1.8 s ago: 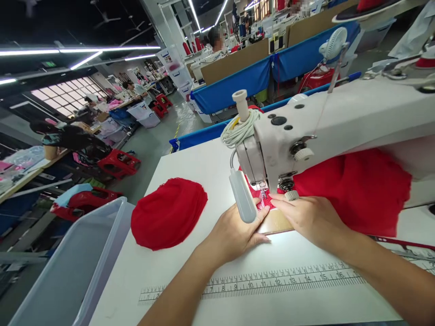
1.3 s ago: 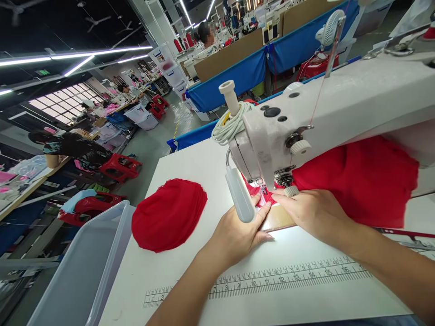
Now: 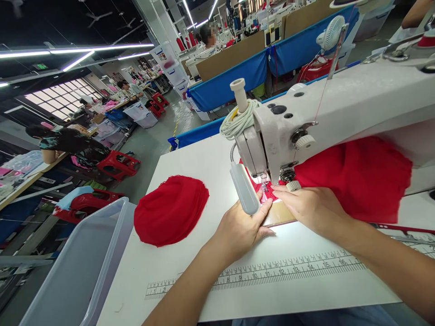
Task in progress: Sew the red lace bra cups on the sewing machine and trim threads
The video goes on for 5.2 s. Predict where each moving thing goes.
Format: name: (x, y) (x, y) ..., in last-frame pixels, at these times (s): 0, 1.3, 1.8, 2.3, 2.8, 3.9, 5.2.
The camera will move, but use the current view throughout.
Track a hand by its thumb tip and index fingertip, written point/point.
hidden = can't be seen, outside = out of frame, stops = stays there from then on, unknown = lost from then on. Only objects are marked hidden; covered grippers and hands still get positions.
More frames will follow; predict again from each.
left hand: (278, 234)/(270, 201) (278, 237)/(270, 202) (264, 214)/(264, 199) (262, 214)/(269, 205) (273, 220)/(268, 206) (277, 224)/(268, 198) (262, 200)/(265, 205)
right hand: (292, 197)/(276, 196) (288, 179)/(287, 191) (286, 200)/(277, 204) (293, 204)/(283, 213) (293, 205)/(286, 215) (293, 203)/(279, 208) (292, 201)/(287, 213)

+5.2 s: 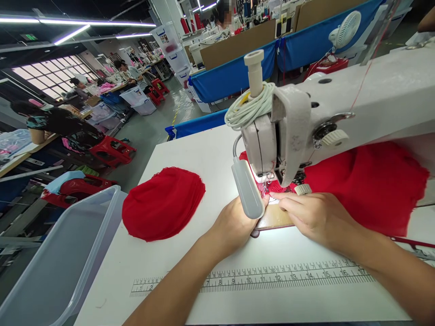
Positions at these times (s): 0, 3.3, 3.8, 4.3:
right hand: (295, 204)/(288, 216) (293, 181)/(290, 193) (289, 182)/(290, 195) (284, 188)/(293, 202)

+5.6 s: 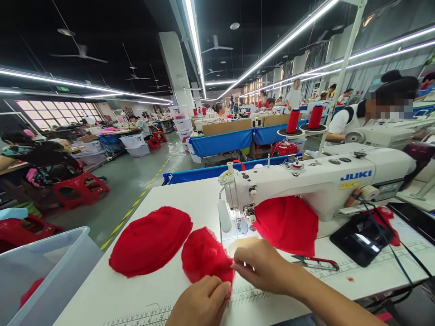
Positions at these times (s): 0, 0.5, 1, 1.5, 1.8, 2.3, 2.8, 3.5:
red lace bra cup: (205, 256) (217, 283) (214, 285) (221, 286) (219, 296) (224, 296) (217, 296) (226, 313)
red-handled thread snips: (317, 263) (317, 263) (317, 263) (317, 263) (317, 263) (317, 263) (319, 274) (270, 269)
left hand: (214, 288)/(225, 282) (214, 256)/(210, 269) (208, 252)/(206, 271) (217, 248)/(221, 241) (229, 243)/(237, 242) (246, 256)/(237, 255) (227, 247)/(222, 253) (238, 264)/(237, 266)
right hand: (238, 261)/(245, 271) (245, 277)/(241, 282) (242, 260)/(235, 262) (236, 263)/(232, 254) (234, 266)/(228, 263) (239, 255)/(237, 262) (320, 279)/(318, 272) (263, 269)/(254, 258)

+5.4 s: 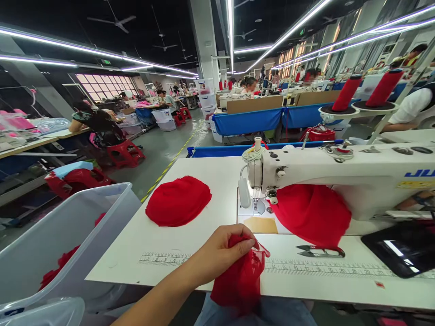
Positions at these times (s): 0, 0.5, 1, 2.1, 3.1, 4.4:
red lace bra cup: (240, 274) (232, 276) (229, 271) (268, 249) (267, 241) (236, 249)
left hand: (259, 240)/(254, 251) (248, 239)/(242, 250) (237, 227)/(235, 235) (256, 237)/(257, 238) (250, 232)/(257, 225) (235, 225)/(222, 226)

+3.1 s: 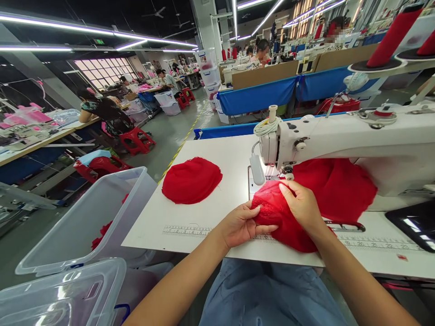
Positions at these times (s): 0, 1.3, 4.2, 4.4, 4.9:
red lace bra cup: (280, 216) (249, 223) hidden hidden hidden
left hand: (263, 208)/(270, 201) (248, 201)/(235, 202) (168, 162)/(171, 164) (174, 168)/(173, 169) (166, 158)/(163, 159)
right hand: (280, 185)/(274, 184) (260, 258)/(261, 267) unknown

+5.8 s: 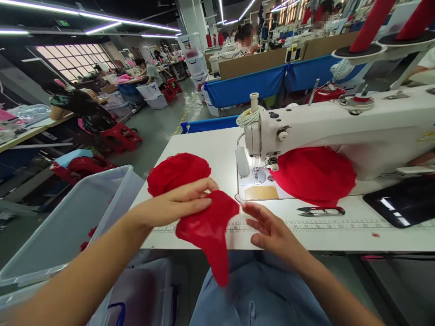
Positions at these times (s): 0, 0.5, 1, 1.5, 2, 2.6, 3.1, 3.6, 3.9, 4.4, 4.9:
red lace bra cup: (209, 226) (237, 226) (237, 224) (243, 232) (235, 229) (241, 215) (241, 214) (236, 213) (241, 209) (233, 198) (231, 199)
left hand: (212, 201)/(209, 202) (234, 231)/(229, 237) (237, 233)/(241, 229) (252, 267)/(230, 266) (235, 225)/(239, 237) (228, 188)/(232, 199) (231, 183)/(231, 199) (220, 173)/(219, 187) (233, 190)/(241, 194) (229, 178)/(230, 185) (226, 170)/(222, 180)
right hand: (246, 240)/(241, 209) (257, 217)/(248, 202) (256, 197)/(258, 193) (248, 187)/(256, 195) (239, 182)/(238, 192) (246, 218)/(246, 207) (238, 209)/(241, 203) (234, 220)/(234, 216) (235, 204)/(238, 199) (248, 189)/(249, 205) (230, 212)/(248, 231)

